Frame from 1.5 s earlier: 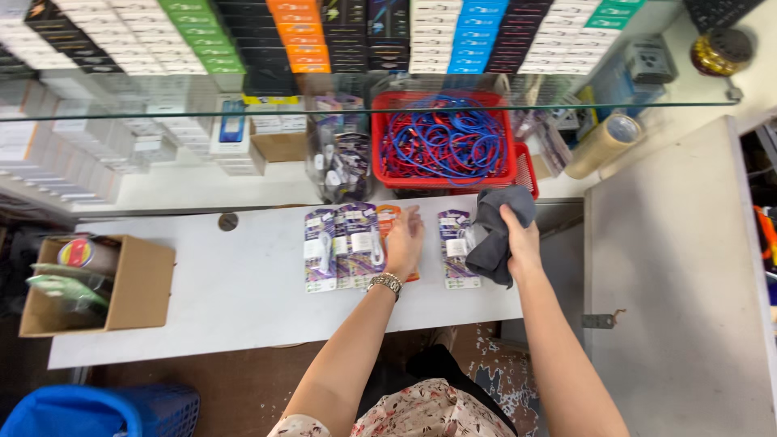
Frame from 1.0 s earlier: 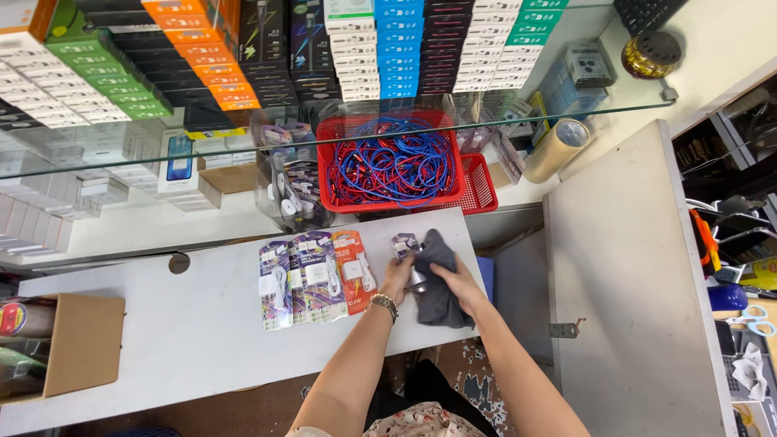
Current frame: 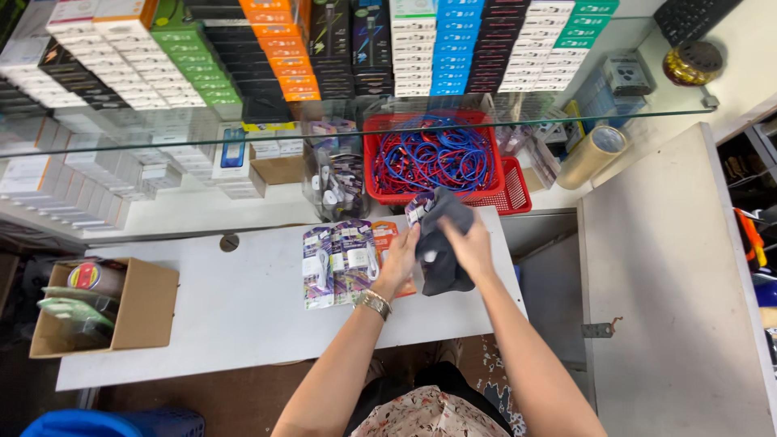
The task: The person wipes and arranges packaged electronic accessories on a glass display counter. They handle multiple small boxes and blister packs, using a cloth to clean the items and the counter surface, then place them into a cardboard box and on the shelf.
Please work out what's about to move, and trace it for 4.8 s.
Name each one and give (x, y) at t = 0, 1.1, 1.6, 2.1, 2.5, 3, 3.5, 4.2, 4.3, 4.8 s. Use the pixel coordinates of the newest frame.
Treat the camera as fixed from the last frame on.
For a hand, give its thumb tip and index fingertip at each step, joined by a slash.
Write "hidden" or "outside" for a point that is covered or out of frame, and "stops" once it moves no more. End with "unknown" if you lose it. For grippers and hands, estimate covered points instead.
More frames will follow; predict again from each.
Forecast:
dark grey cloth: (442, 245) (433, 251) (438, 285) stops
purple charger blister pack: (420, 216) (344, 228) (362, 233) (403, 211) (386, 200) (367, 195) (434, 166) (625, 99) (638, 87) (590, 41)
left hand: (417, 228)/(425, 238) (313, 219)/(325, 215) (339, 219)/(353, 214) (393, 227)/(399, 212) (364, 210)/(370, 204) (347, 211)/(353, 205) (410, 181)/(416, 176) (595, 120)/(592, 103) (610, 117)/(604, 98) (607, 104)/(606, 75)
right hand: (443, 221)/(455, 207) (425, 254)/(437, 231) (400, 240)/(390, 231) (431, 228)/(422, 222) (414, 214)/(405, 206) (398, 214)/(387, 205) (463, 194)/(454, 183) (637, 133)/(627, 120) (651, 117)/(647, 103) (601, 57)/(600, 44)

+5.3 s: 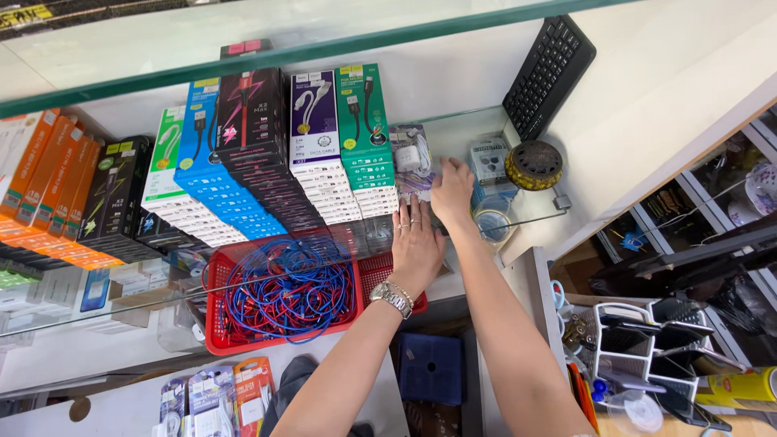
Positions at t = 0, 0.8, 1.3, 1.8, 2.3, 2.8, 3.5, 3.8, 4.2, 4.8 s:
purple charger blister pack: (412, 160) (422, 183) (422, 183) (422, 183) (422, 183) (422, 183) (422, 183) (422, 183) (422, 183) hidden
purple charger blister pack: (171, 408) (171, 408) outside (192, 409) (172, 387) (296, 321) (414, 299) (424, 238) (439, 197) (410, 158)
left hand: (437, 233)/(421, 200) (263, 343)/(268, 331) (154, 420)/(142, 407) outside/(168, 430) (124, 421)/(135, 398) (255, 350)/(266, 320) (391, 302)/(406, 282) (405, 237)/(409, 221) (425, 211)/(419, 187) (419, 216)/(412, 194)
right hand: (440, 175)/(442, 156) (286, 328)/(288, 318) (203, 410)/(204, 401) outside outside/(178, 405) (314, 349)/(310, 337) (444, 265)/(443, 256) (475, 232)/(469, 227) (474, 199)/(465, 183) (439, 161)/(432, 149)

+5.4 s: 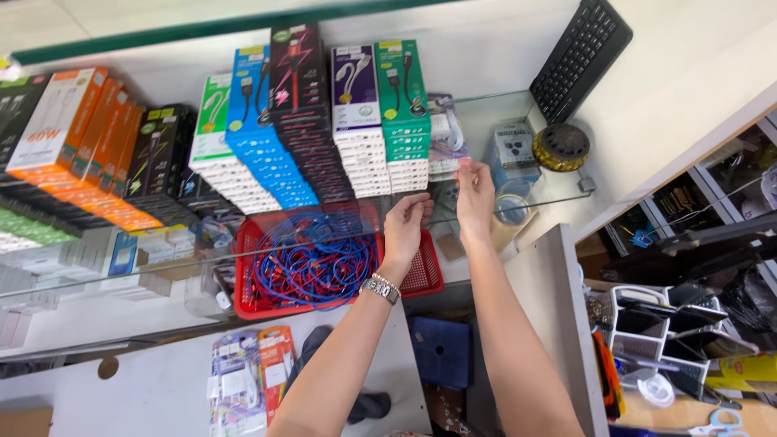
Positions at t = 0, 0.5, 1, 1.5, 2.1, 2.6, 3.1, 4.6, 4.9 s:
purple charger blister pack: (238, 376) (238, 376) (238, 376) (229, 381) (249, 348) (374, 283) (455, 187) (442, 132) (442, 132)
left hand: (421, 201)/(428, 195) (308, 277)/(317, 269) (206, 353)/(207, 344) (231, 387)/(226, 374) (230, 366)/(241, 338) (349, 301)/(362, 287) (433, 217)/(441, 215) (359, 246)/(376, 245) (287, 291)/(304, 286)
right hand: (464, 164)/(460, 167) (326, 277)/(320, 273) (255, 356)/(253, 349) (252, 374)/(258, 360) (285, 353)/(280, 345) (400, 302)/(395, 288) (475, 215)/(475, 197) (392, 244)/(389, 236) (318, 290)/(314, 284)

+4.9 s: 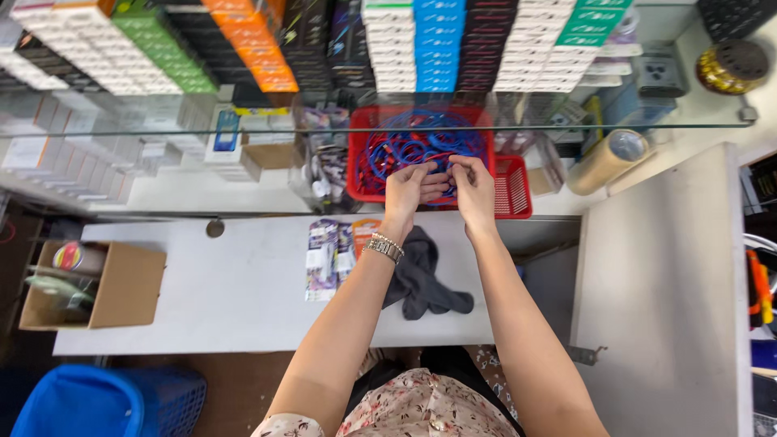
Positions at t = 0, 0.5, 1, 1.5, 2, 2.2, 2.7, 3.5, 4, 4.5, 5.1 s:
purple charger blister pack: (321, 259) (321, 259) (323, 236) (386, 201) (581, 135) (646, 87) (696, 34) outside outside stops
left hand: (423, 165)/(435, 165) (313, 227)/(310, 221) (336, 261)/(301, 238) (380, 222)/(389, 177) (548, 144)/(550, 132) (609, 102)/(612, 86) (627, 48)/(631, 37) (627, 46)/(630, 38) (592, 100)/(599, 98) (461, 165)/(469, 161) (343, 243)/(319, 240)
right hand: (456, 167)/(451, 162) (358, 230)/(353, 229) (336, 237)/(338, 243) (420, 197)/(415, 193) (604, 152)/(594, 145) (660, 119)/(659, 104) (720, 57)/(714, 42) (641, 9)/outside (666, 71)/(655, 69) (485, 162)/(477, 159) (379, 251)/(380, 245)

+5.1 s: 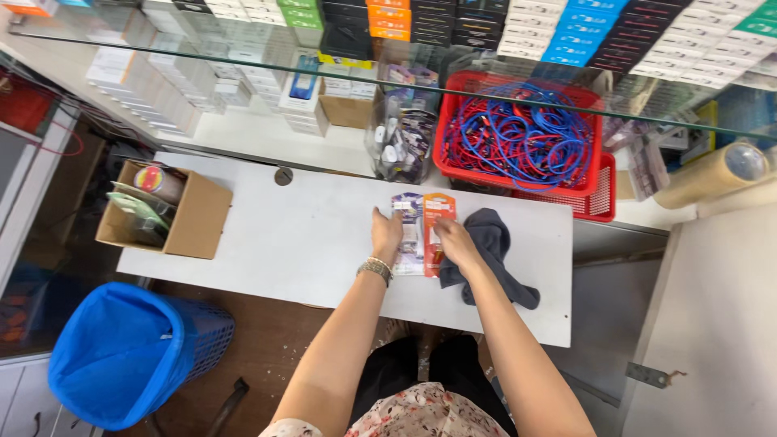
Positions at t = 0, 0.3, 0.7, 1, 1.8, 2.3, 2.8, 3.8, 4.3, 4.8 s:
orange charger blister pack: (438, 231) (431, 230) (426, 230) (429, 231) (419, 228) (403, 238) (425, 211) outside outside outside
left hand: (399, 212)/(374, 205) (412, 230)/(386, 219) (405, 231)/(390, 230) (414, 226)/(393, 220) (408, 246)/(409, 211) (396, 257)/(398, 225) (417, 215)/(411, 198) outside outside outside
right hand: (436, 226)/(436, 220) (423, 237)/(431, 225) (423, 238)/(430, 222) (428, 236)/(436, 221) (427, 229)/(417, 200) (415, 246)/(409, 225) (433, 220)/(433, 216) outside outside outside

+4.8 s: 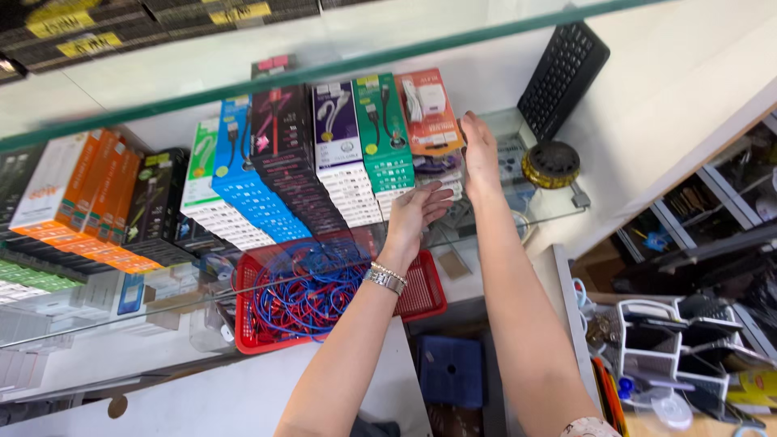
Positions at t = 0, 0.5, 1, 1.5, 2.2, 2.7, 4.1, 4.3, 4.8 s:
bunch of green and white blister packs: hidden hidden hidden hidden hidden (412, 271) (400, 345) (374, 383) (259, 404)
left hand: (424, 188)/(439, 183) (426, 284)/(440, 281) (403, 294)/(398, 277) (397, 268)/(391, 254) (377, 264)/(391, 257) (406, 273)/(410, 270) (391, 338)/(415, 337) (360, 387)/(373, 372) (242, 410)/(234, 406)
right hand: (465, 118)/(464, 110) (470, 231)/(468, 219) (434, 294)/(428, 287) (403, 264)/(406, 246) (393, 225)/(397, 214) (429, 290)/(436, 278) (424, 368)/(415, 373) (403, 378)/(399, 392) (263, 412)/(270, 393)

